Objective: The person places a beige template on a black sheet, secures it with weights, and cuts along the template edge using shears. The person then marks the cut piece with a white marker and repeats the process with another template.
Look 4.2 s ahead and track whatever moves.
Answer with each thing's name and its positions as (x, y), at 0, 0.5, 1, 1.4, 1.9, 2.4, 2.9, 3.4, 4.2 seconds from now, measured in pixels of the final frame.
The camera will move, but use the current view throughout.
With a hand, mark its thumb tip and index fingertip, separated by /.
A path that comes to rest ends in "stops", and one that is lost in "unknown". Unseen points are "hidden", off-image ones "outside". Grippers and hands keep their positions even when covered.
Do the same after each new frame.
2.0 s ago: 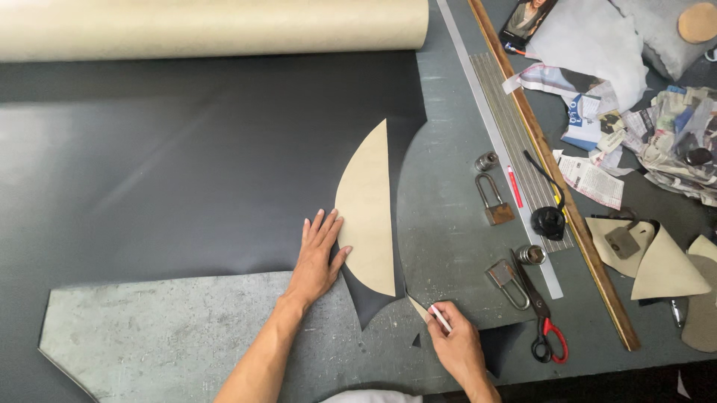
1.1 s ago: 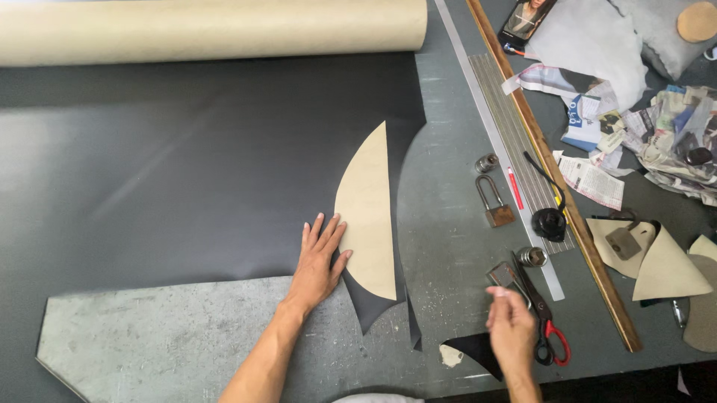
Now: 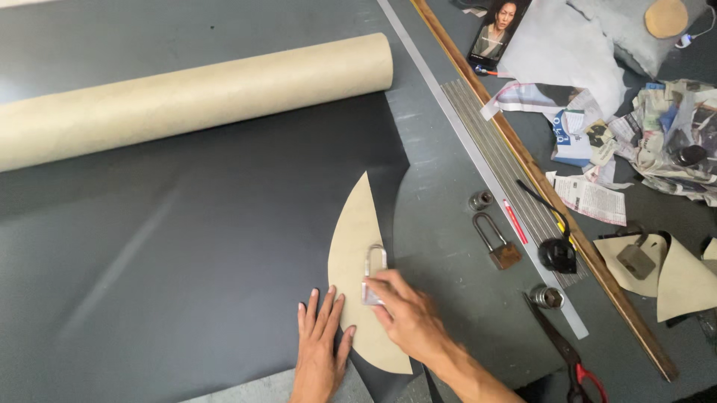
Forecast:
silver padlock: (374, 282) (362, 281) (362, 281) (362, 281) (362, 281) (362, 281) (360, 277) (363, 255) (356, 258)
rusty brown padlock: (501, 249) (501, 249) (483, 267) (479, 277) (479, 277) (479, 277) (476, 268) (407, 315) (380, 333)
small metal socket: (481, 200) (481, 200) (481, 200) (481, 200) (421, 201) (354, 205) stops
white marking pencil: (506, 290) (486, 262) (494, 279) (505, 257) (439, 208) (393, 219) (497, 289) (414, 302) (462, 292)
left hand: (351, 329)/(340, 295) (351, 330)/(339, 297) (352, 327)/(341, 294) (354, 325)/(344, 292) (357, 326)/(345, 293) (356, 328)/(343, 295) (361, 305)/(355, 268) (361, 277)/(361, 252) (353, 297)/(347, 269)
right hand: (374, 310)/(367, 281) (467, 256)/(480, 237) (470, 278)/(495, 259) (481, 249)/(508, 229) (419, 209)/(426, 189) (378, 220)/(382, 195) (473, 292)/(482, 266) (405, 343)/(400, 309) (457, 301)/(448, 275)

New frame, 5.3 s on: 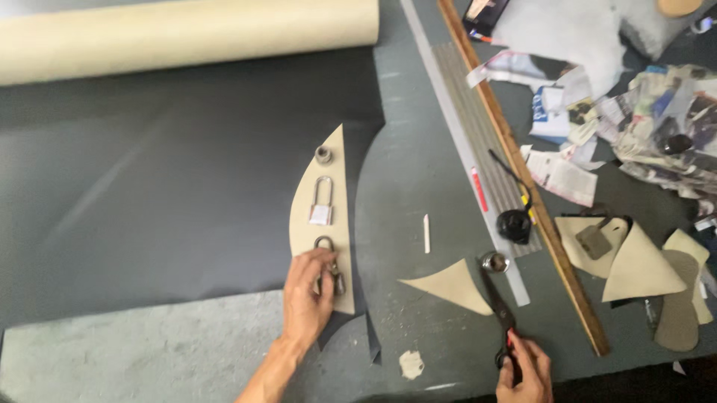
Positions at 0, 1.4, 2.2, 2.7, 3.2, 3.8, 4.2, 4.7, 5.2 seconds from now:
silver padlock: (322, 207) (322, 207) (322, 207) (316, 211) (306, 218) stops
rusty brown padlock: (328, 274) (263, 303) stops
red-and-black handled shears: (504, 318) (374, 357) (370, 375) (368, 386) (355, 393) (352, 395) (352, 395) (348, 392) (347, 377)
left hand: (332, 276)/(338, 261) (309, 200)/(301, 174) (321, 213)/(319, 192) (324, 230)/(320, 206) (338, 322)/(343, 275) (337, 312)/(343, 276) (322, 322)/(344, 278) (322, 322)/(335, 286) (325, 319)/(335, 286)
right hand: (506, 364)/(512, 335) outside/(371, 386) unknown

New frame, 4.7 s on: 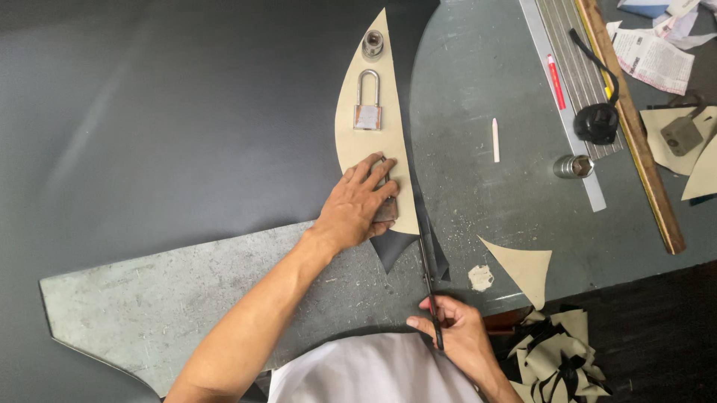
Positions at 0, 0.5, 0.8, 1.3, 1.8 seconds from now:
red-and-black handled shears: (431, 293) (432, 279) (430, 264) (428, 259) (426, 254)
right hand: (411, 322)/(420, 310) (411, 308)/(419, 299) (411, 296)/(419, 287) (408, 287)/(417, 280) (406, 280)/(415, 273)

